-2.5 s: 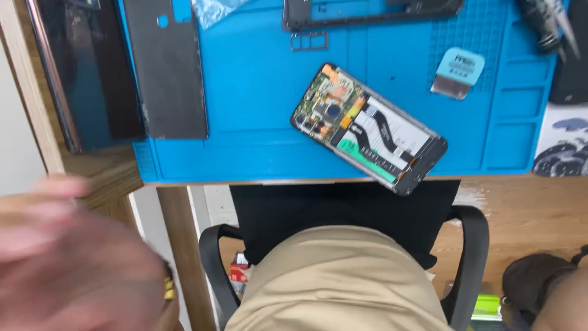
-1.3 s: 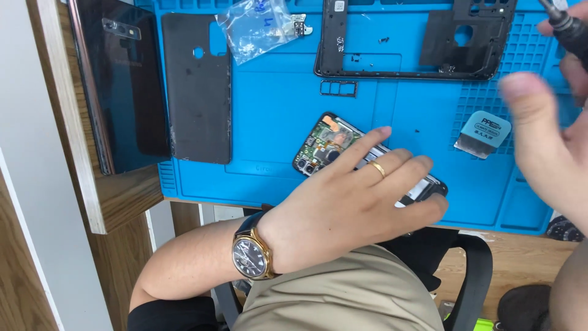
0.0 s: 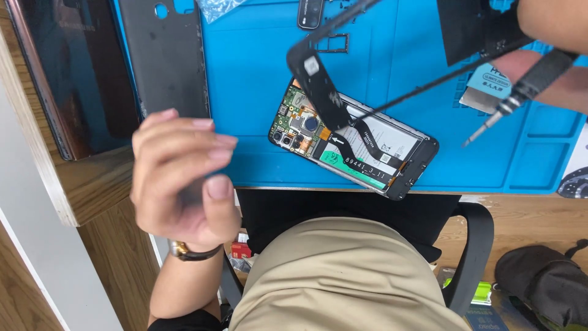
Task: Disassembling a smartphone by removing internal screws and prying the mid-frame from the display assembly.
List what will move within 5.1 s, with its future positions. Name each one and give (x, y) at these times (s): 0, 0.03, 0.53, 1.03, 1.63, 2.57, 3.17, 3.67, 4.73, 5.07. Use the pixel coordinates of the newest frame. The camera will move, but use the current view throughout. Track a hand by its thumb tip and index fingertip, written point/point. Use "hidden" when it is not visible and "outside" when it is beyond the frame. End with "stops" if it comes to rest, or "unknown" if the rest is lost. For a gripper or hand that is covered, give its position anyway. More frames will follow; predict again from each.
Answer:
black plastic phone mid-frame: hidden hidden (436, 91) (435, 89) (374, 112) (323, 137) (352, 141) (355, 138) (239, 22) (236, 18)
black precision screwdriver: hidden hidden hidden (542, 123) hidden (401, 125) hidden hidden hidden hidden
tiny black screw: (434, 92) (434, 92) (434, 92) (434, 92) (434, 92) (434, 92) (434, 92) (434, 92) (434, 92) (426, 81)
left hand: (221, 179)/(230, 160) (214, 167)/(226, 150) (407, 48)/(385, 50) (393, 74)/(379, 56) (321, 154)/(302, 121) (289, 172)/(270, 94) (324, 174)/(330, 94) (331, 169)/(326, 87) (256, 54)/outside (251, 59)/outside

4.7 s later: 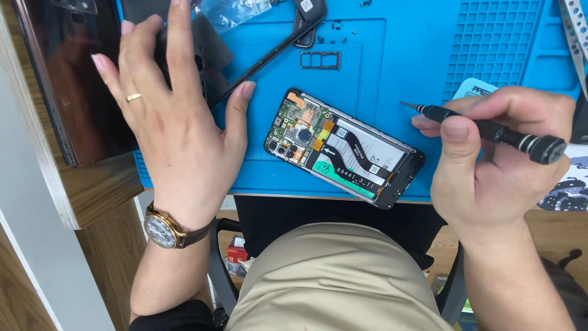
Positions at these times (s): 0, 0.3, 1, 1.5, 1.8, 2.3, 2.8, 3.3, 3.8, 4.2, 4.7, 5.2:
opened smartphone with exposed battery: (345, 149) (345, 149) (345, 149) (345, 149) (345, 149) (345, 149) (348, 148) (320, 137) (311, 131) (304, 133) stops
black plastic phone mid-frame: (234, 46) (235, 44) (221, 67) stops
black precision screwdriver: (489, 131) (495, 125) (487, 188) (488, 184) (497, 186) (486, 181) (500, 170) (473, 198) (436, 195) (419, 194) (430, 186) (401, 175)
tiny black screw: (401, 102) (402, 104) (392, 176) (393, 169) (398, 168) (399, 166) (421, 149) (398, 173) (365, 161) (351, 159) (368, 153) (372, 159)
left hand: (250, 75)/(179, 8) (245, 79)/(184, 14) (390, 170)/(394, 157) (395, 168)/(403, 173) (397, 167)/(403, 174) (401, 164)/(394, 172) (351, 194)/(387, 144) (354, 170)/(337, 132) (351, 172)/(344, 145) (344, 158)/(341, 141) (345, 157)/(341, 142) (356, 174)/(355, 148)
right hand: (452, 120)/(480, 107) (460, 112)/(483, 106) (554, 203)/(528, 173) (551, 202)/(522, 171) (539, 199)/(524, 173) (517, 189)/(509, 167) (535, 187)/(485, 174) (507, 221)/(498, 192) (415, 203)/(439, 183) (405, 203)/(425, 183) (413, 192)/(434, 174) (394, 213)/(406, 179)

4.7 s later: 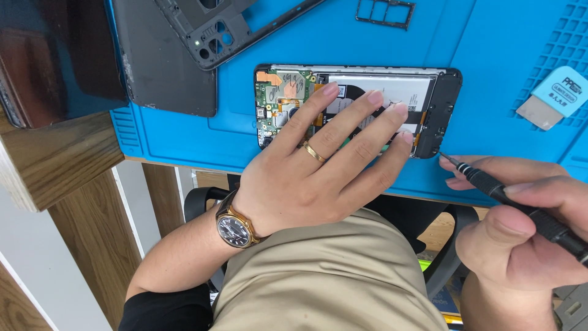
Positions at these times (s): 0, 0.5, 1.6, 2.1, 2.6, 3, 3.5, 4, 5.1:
opened smartphone with exposed battery: (356, 110) (356, 110) (356, 110) (356, 110) (356, 110) (356, 110) (356, 110) (339, 109) (293, 97)
black precision screwdriver: (519, 208) (475, 185) (517, 177) (513, 190) (483, 198) (491, 205) hidden hidden hidden
left hand: (404, 154)/(407, 134) (413, 176)/(436, 149) (378, 198)/(387, 157) (388, 181)/(389, 152) (386, 185)/(388, 158) (381, 189)/(387, 156) (406, 197)/(405, 162) (283, 140)/(285, 132) (222, 141)/(248, 85)
right hand: (501, 215)/(518, 189) (457, 232)/(480, 192) (516, 224)/(481, 194) (500, 232)/(474, 192) (454, 228)/(503, 206) (497, 225)/(496, 199) unknown

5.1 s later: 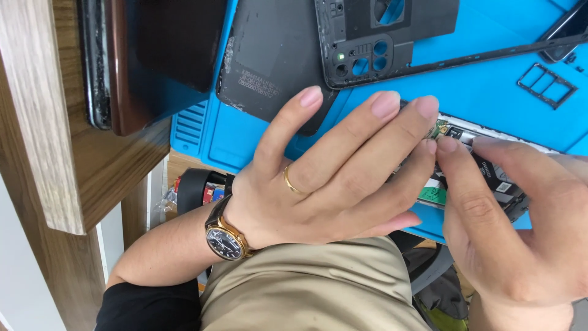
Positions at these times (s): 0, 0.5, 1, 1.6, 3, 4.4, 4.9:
opened smartphone with exposed battery: (464, 161) (469, 161) (480, 156) (474, 185) (486, 215) stops
left hand: (424, 218)/(431, 140) (430, 228)/(438, 132) (394, 229)/(440, 135) (414, 220)/(476, 161) (425, 319)/(466, 180) (423, 245)/(433, 225) (423, 236)/(432, 219)
right hand: (449, 152)/(445, 136) (451, 158)/(447, 140) (442, 191)/(428, 165) (447, 232)/(496, 158) (464, 273)/(472, 277) (461, 266)/(474, 268) (467, 263)/(475, 270)

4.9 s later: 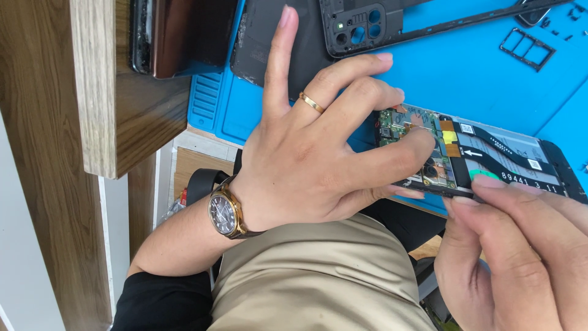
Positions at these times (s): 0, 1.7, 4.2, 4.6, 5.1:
opened smartphone with exposed battery: (473, 158) (462, 164) (510, 115) (498, 124) (477, 148)
left hand: (410, 147)/(418, 142) (413, 226)/(417, 155) (406, 206)/(402, 166) (413, 209)/(405, 167) (407, 217)/(403, 172)
right hand: (457, 199)/(465, 205) (501, 172)/(505, 168) (537, 120)/(528, 100) (529, 129)/(526, 99) (507, 148)/(504, 128)

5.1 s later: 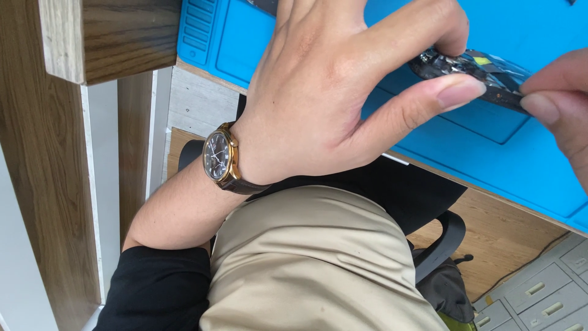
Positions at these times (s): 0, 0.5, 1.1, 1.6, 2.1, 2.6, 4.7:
opened smartphone with exposed battery: (507, 81) (496, 84) (499, 83) (499, 86) (512, 75) (512, 78) (490, 115)
left hand: (458, 83)/(442, 60) (451, 85)/(432, 59) (445, 81)/(437, 62) (443, 128)/(434, 63) (461, 111)/(446, 62) (460, 108)/(446, 61) (420, 157)/(431, 103)
right hand: (528, 103)/(524, 85) (521, 106)/(514, 88) (524, 103)/(518, 86) (498, 154)/(497, 106) (493, 142)/(504, 114) (499, 137)/(506, 112) (517, 131)/(526, 86)

